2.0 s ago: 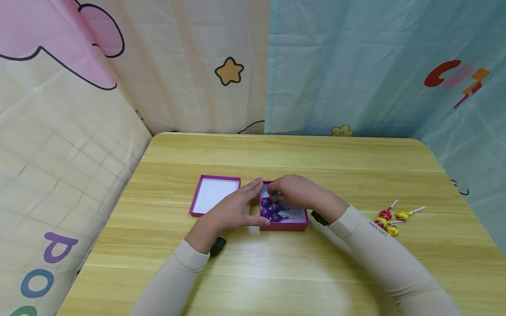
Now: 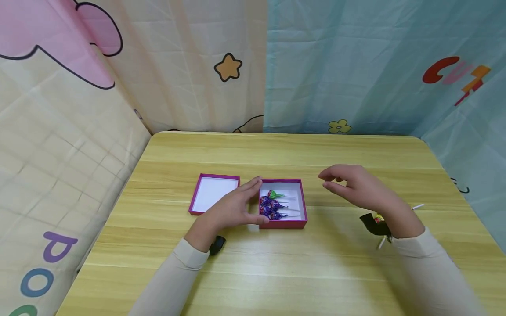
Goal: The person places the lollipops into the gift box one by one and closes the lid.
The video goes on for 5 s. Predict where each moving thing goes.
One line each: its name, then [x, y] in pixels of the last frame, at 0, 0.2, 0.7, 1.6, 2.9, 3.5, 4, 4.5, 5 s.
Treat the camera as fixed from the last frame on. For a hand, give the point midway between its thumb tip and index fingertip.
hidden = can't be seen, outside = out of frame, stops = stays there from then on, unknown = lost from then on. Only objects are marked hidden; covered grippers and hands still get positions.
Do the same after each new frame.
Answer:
yellow and red lollipop: [390, 228] [390, 228] [390, 228] [390, 228] [388, 222] [388, 216] [379, 206] [361, 198] [338, 189]
right hand: [319, 183] [338, 185] [372, 194] [390, 226] [388, 226] [389, 218] [380, 209] [361, 202] [339, 193]

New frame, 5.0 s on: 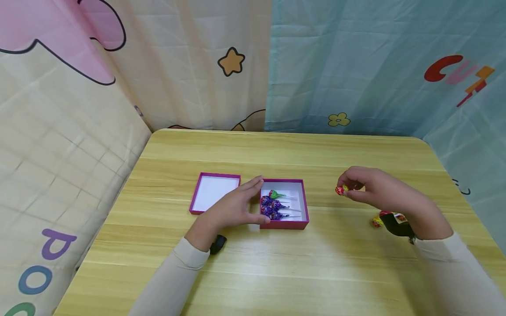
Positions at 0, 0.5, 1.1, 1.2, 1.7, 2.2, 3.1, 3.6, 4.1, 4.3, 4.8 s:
yellow and red lollipop: [342, 190] [317, 185] [294, 183] [290, 184] [276, 187] [272, 190] [269, 192] stops
right hand: [342, 194] [316, 189] [291, 188] [288, 187] [273, 189] [269, 192] [265, 193] [265, 192] [277, 194] [277, 194] [277, 200]

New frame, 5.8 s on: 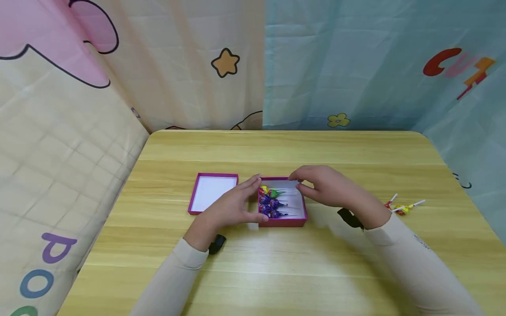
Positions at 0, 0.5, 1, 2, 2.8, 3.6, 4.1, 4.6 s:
yellow and red lollipop: [379, 214] [379, 214] [379, 214] [378, 217] [379, 219] [376, 218] [365, 208] [352, 202]
right hand: [292, 185] [332, 185] [371, 186] [375, 219] [379, 222] [374, 221] [364, 211] [349, 205]

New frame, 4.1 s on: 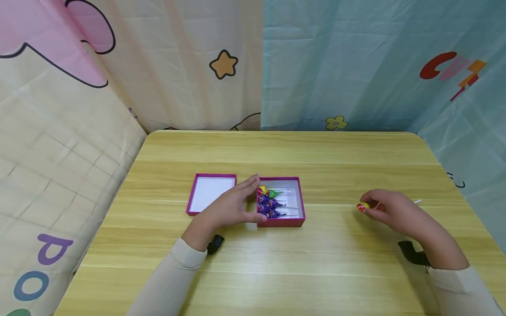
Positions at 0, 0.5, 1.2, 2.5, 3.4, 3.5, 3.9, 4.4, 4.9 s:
yellow and red lollipop: [362, 207] [349, 201] [337, 198] [308, 186] [274, 183] [272, 186] [268, 189] stops
right hand: [361, 210] [347, 204] [335, 201] [307, 190] [272, 186] [270, 188] [265, 191] stops

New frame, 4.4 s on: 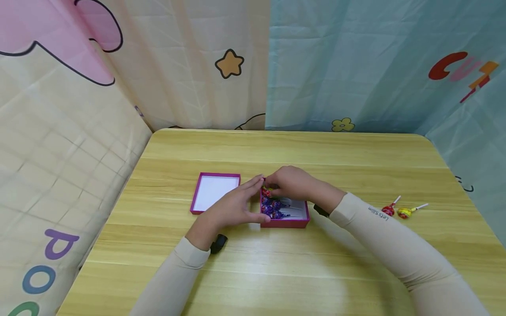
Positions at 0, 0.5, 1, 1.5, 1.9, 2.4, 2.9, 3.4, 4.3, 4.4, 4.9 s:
red lollipop: [388, 211] [388, 211] [388, 211] [388, 211] [388, 211] [388, 211] [388, 211] [386, 211] [375, 203] [373, 201] [362, 193]
right hand: [266, 194] [266, 193] [278, 189] [313, 185] [339, 187] [372, 192] [383, 208] [384, 212] [374, 204] [373, 202] [362, 196]

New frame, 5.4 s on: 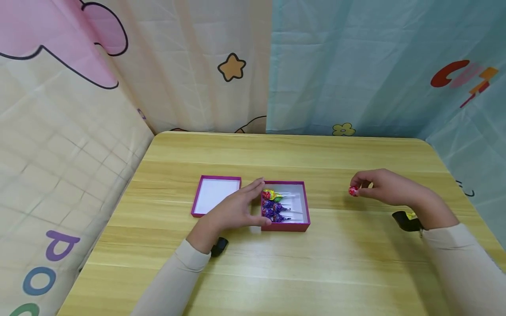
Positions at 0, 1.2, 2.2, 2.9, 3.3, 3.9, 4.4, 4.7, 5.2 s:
red lollipop: [353, 191] [312, 186] [274, 202] stops
right hand: [354, 194] [310, 189] [272, 204] [269, 208] [268, 208] [270, 204] [291, 193] [307, 190] [352, 192]

